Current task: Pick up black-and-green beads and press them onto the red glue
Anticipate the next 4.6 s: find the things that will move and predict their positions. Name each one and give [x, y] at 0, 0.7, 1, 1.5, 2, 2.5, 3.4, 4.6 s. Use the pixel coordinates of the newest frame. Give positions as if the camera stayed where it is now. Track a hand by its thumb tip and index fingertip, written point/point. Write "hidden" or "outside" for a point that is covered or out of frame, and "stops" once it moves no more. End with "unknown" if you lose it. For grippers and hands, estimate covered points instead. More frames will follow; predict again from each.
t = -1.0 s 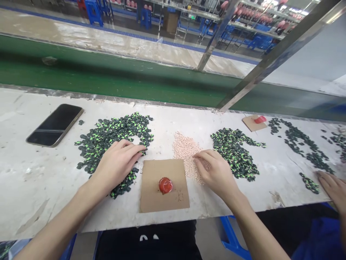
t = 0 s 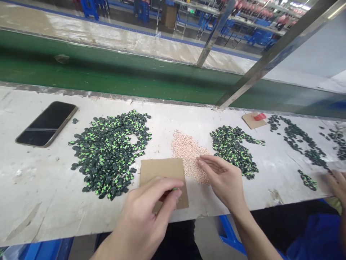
black-and-green bead: hidden hidden hidden [158, 192] [156, 191] hidden hidden [148, 193]
tiny pink piece: [198, 158] [183, 214] [178, 200] [173, 183] [184, 175] [165, 211] hidden [174, 190]
left hand: [173, 189]/[186, 192] [174, 220]/[184, 219] [164, 217]/[174, 210] [152, 195]/[160, 197] [150, 195]/[158, 197] [169, 208]/[164, 215] [169, 213]/[167, 228] [148, 197]/[151, 192]
right hand: [199, 164]/[199, 162] [181, 215]/[180, 212] [176, 213]/[172, 213] [178, 187]/[171, 186] [190, 177]/[184, 179] [169, 212]/[163, 214] [170, 218]/[162, 224] [177, 189]/[174, 194]

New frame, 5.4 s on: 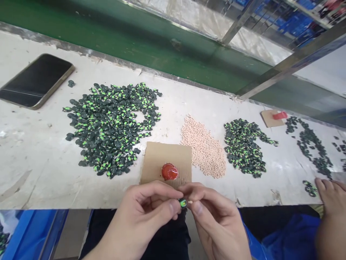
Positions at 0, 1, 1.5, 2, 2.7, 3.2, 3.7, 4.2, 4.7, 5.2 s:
black-and-green bead: [183, 203] [221, 160] hidden hidden hidden hidden hidden hidden hidden hidden
black-and-green bead: hidden hidden hidden [130, 155] [156, 175] [176, 191] [164, 193] [153, 175] [154, 176] [180, 196]
tiny pink piece: hidden hidden hidden hidden hidden [191, 195] [184, 192] [177, 177] [181, 180] [187, 196]
left hand: [187, 207]/[186, 205] [141, 164]/[149, 155] [132, 151]/[141, 150] [124, 147]/[133, 157] [193, 194]/[210, 198] [186, 193]/[190, 204] [172, 196]/[171, 190] [151, 176]/[162, 175] [152, 177]/[162, 176] [181, 196]/[188, 198]
right hand: [190, 203]/[189, 204] [224, 165]/[219, 164] [214, 152]/[208, 147] [216, 151]/[203, 150] [204, 190]/[207, 189] [190, 195]/[190, 203] [187, 188]/[186, 197] [181, 176]/[176, 182] [184, 177]/[182, 184] [187, 193]/[189, 199]

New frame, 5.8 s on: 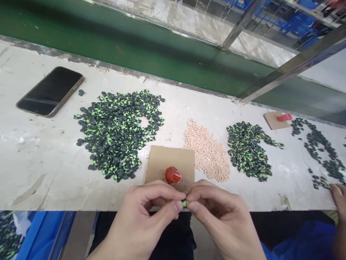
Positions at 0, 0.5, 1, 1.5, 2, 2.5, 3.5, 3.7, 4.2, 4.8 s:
black-and-green bead: [184, 204] [181, 199] [209, 178] [240, 151] hidden hidden hidden hidden hidden hidden
black-and-green bead: hidden hidden hidden hidden hidden [180, 178] [180, 194] [163, 181] [156, 172] [178, 186]
tiny pink piece: hidden hidden hidden hidden hidden [217, 171] [195, 199] [193, 185] [181, 181] [196, 189]
left hand: [186, 203]/[192, 204] [184, 196]/[177, 198] [163, 170]/[168, 165] [139, 141]/[140, 146] [132, 139]/[134, 141] [181, 178]/[190, 175] [189, 198]/[193, 211] [168, 185]/[176, 182] [153, 175]/[160, 174] [179, 190]/[180, 184]
right hand: [185, 201]/[186, 210] [180, 201]/[182, 195] [207, 179]/[208, 179] [240, 152]/[233, 148] [203, 147]/[192, 148] [220, 169]/[211, 172] [194, 195]/[195, 203] [195, 186]/[192, 192] [185, 180]/[180, 186] [196, 188]/[194, 192]

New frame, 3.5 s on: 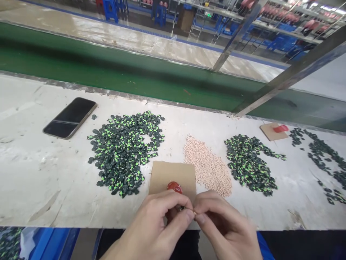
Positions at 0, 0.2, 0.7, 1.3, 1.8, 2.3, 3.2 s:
black-and-green bead: [181, 209] [166, 196] [159, 188] [179, 200] [188, 211] [188, 214] [214, 196]
tiny pink piece: [195, 213] [194, 200] [183, 196] [196, 203] [193, 210] hidden hidden
left hand: [189, 212]/[194, 226] [170, 200]/[177, 197] [157, 190]/[163, 189] [180, 205]/[181, 198] [189, 214]/[190, 209] [191, 215]/[189, 215] [168, 186]/[168, 175]
right hand: [194, 209]/[195, 217] [195, 200]/[193, 207] [187, 195]/[182, 201] [196, 203]/[195, 207] [194, 208]/[192, 212] [191, 212]/[189, 218] [221, 201]/[213, 196]

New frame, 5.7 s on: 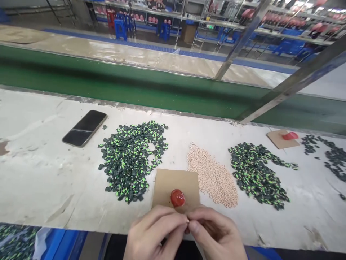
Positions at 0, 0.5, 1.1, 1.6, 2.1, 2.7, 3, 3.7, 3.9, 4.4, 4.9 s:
black-and-green bead: hidden hidden hidden [176, 208] [188, 221] [187, 227] hidden hidden hidden hidden hidden
tiny pink piece: [188, 220] [187, 224] [186, 204] [198, 213] [193, 221] hidden hidden hidden hidden hidden hidden
tiny pink piece: hidden hidden hidden hidden hidden hidden hidden hidden hidden [227, 197] [209, 220]
left hand: [178, 218]/[188, 224] [174, 223]/[185, 225] [165, 203]/[172, 202] [172, 210]/[178, 205] [186, 220]/[190, 219] [196, 224]/[188, 226] [179, 200]/[175, 190] [144, 150]/[143, 150] [139, 155]/[136, 157] [188, 199]/[192, 204] [198, 214]/[212, 224]
right hand: [191, 222]/[189, 220] [188, 223]/[187, 229] [192, 204]/[184, 207] [197, 211]/[195, 217] [194, 217]/[195, 222] [188, 223]/[188, 232] unknown

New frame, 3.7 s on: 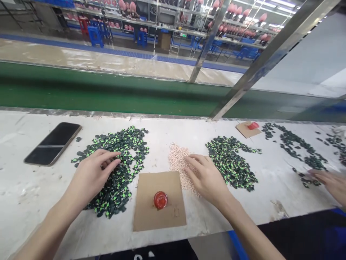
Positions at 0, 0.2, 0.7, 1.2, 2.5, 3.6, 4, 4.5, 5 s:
black-and-green bead: hidden hidden hidden hidden [144, 209] [168, 225] [165, 222] [164, 220] hidden
tiny pink piece: hidden hidden [200, 191] [185, 217] [168, 206] [171, 225] hidden hidden hidden
left hand: [120, 159]/[121, 159] [115, 165]/[113, 168] [164, 202]/[167, 205] [175, 214]/[186, 221] [143, 213]/[150, 207] [167, 221]/[167, 221] [164, 215]/[165, 220] [165, 218]/[165, 222] [115, 178]/[119, 169]
right hand: [189, 167]/[183, 161] [187, 165]/[179, 168] [199, 189]/[196, 191] [183, 212]/[185, 214] [172, 206]/[166, 211] [172, 223]/[168, 229] [171, 226]/[167, 217] [169, 227]/[162, 220] unknown

